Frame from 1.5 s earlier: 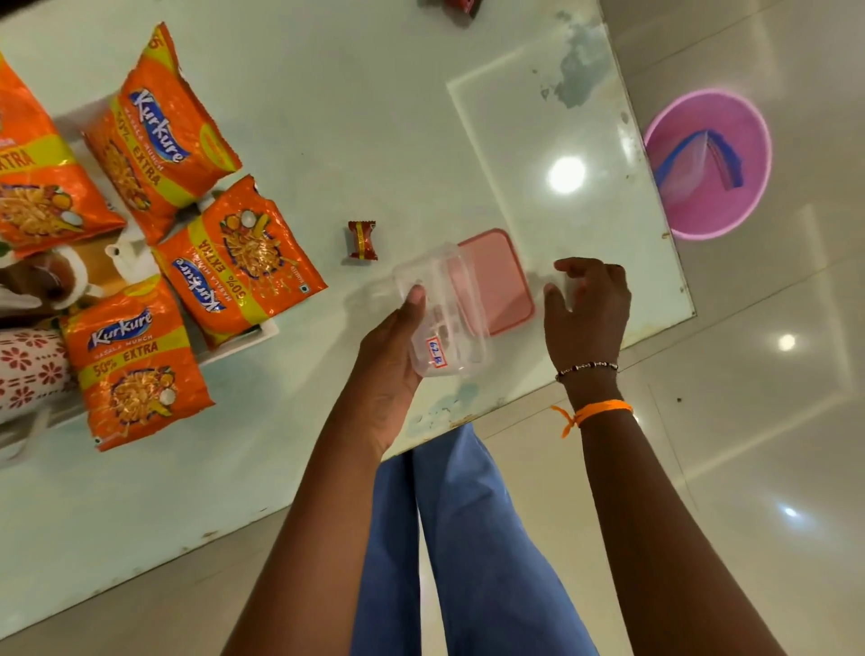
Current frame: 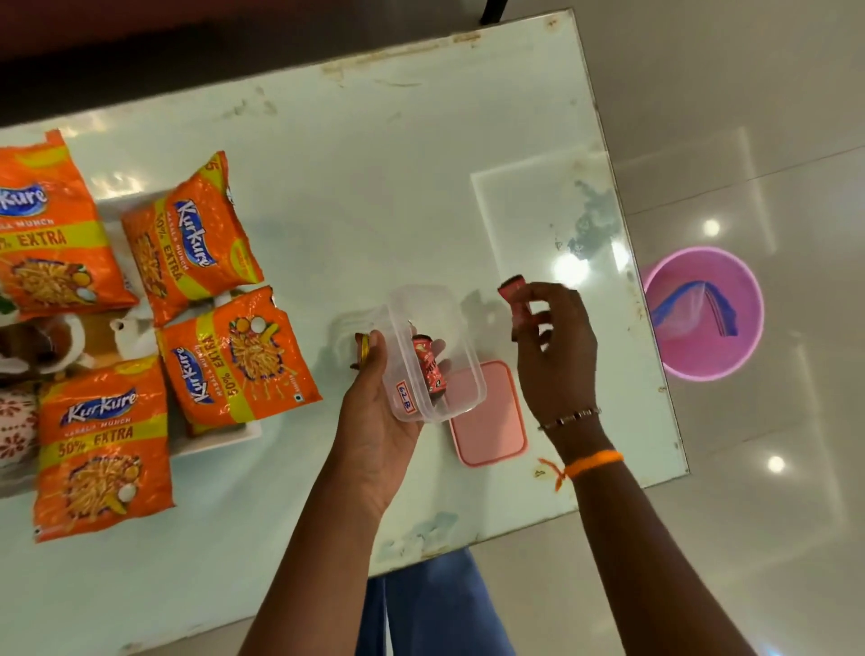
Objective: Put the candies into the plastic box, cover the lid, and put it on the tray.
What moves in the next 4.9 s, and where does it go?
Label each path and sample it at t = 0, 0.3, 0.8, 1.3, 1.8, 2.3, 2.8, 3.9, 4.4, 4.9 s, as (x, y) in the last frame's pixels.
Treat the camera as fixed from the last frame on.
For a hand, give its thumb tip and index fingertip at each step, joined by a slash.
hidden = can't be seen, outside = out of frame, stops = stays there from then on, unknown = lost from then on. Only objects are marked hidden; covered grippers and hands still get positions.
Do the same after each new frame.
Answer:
clear plastic box: (430, 354) (420, 411) (329, 497) (339, 477) (381, 459) (398, 442) (414, 418) (227, 558) outside outside
pink plastic lid: (487, 414) (487, 414) (487, 414) (487, 414) (487, 414) (473, 396) (463, 408) (241, 549) outside outside
red wrapped candy: (516, 300) (423, 435) (320, 535) (317, 529) (371, 498) (400, 489) (424, 458) hidden hidden hidden
red wrapped candy: (428, 365) (417, 401) (324, 473) (323, 464) (374, 436) (388, 421) (404, 399) hidden hidden hidden
brown and gold wrapped candy: (362, 349) (362, 349) (365, 347) (400, 453) (388, 513) (417, 447) (425, 415) hidden hidden hidden
left hand: (378, 339)/(417, 322) (379, 393)/(422, 376) (282, 482)/(328, 447) (282, 473)/(335, 441) (336, 447)/(387, 422) (353, 430)/(392, 405) (372, 408)/(413, 389) (185, 466)/(209, 468) outside outside
right hand: (524, 309)/(512, 291) (443, 410)/(436, 393) (374, 354)/(354, 339) (368, 440)/(377, 441) (440, 452)/(423, 483) (440, 413)/(495, 346) (446, 426)/(500, 432) (192, 613)/(257, 483) outside outside

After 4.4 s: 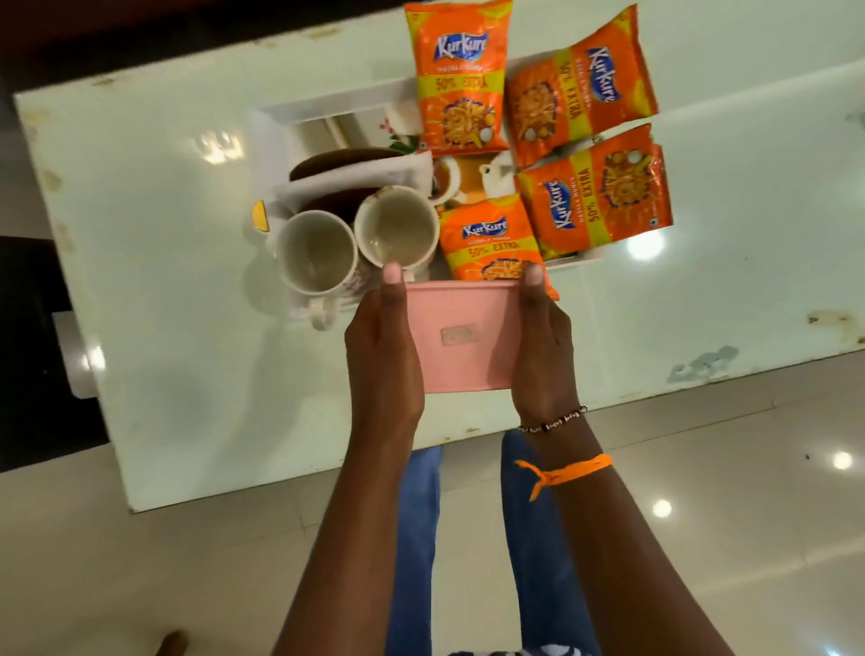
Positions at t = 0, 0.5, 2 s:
clear plastic box: (462, 341) (400, 292) (331, 119)
pink plastic lid: (462, 335) (401, 292) (329, 110)
left hand: (394, 256)/(435, 295) (330, 245)/(336, 259) (276, 129)/(249, 93)
right hand: (526, 263)/(479, 289) (453, 214)/(452, 245) (403, 108)/(408, 85)

